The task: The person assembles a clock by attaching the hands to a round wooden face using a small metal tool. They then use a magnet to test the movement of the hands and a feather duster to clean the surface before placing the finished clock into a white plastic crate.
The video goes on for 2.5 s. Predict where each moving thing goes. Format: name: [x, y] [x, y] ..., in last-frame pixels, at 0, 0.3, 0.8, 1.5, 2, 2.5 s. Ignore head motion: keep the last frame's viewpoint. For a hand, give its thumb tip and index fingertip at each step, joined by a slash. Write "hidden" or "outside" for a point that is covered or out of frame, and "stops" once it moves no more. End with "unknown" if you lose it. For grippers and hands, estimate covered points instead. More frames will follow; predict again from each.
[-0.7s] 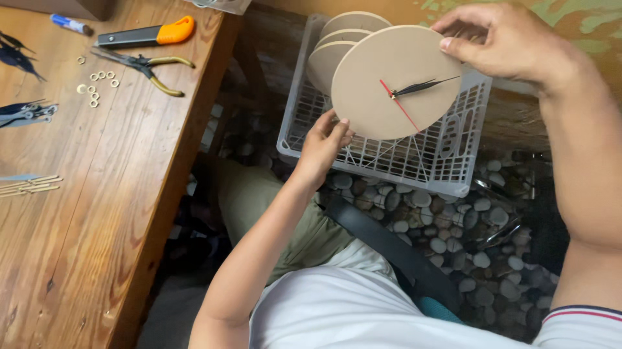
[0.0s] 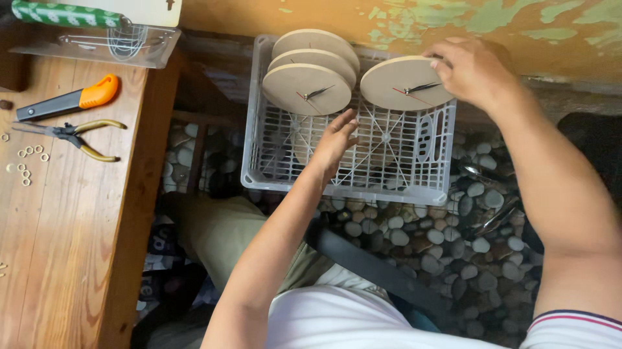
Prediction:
round wooden clock: [408, 83] [393, 86] [393, 81] [386, 78] stops
left hand: [355, 122]/[354, 110] [354, 115]/[354, 104] [353, 115]/[353, 106] [304, 109]/[309, 105] [282, 114]/[289, 110] [275, 122]/[285, 117]
right hand: [434, 61]/[428, 55] [416, 67]/[407, 61] [416, 64]/[408, 56] [403, 67]/[402, 43] [404, 59]/[405, 38] [410, 52]/[413, 43]

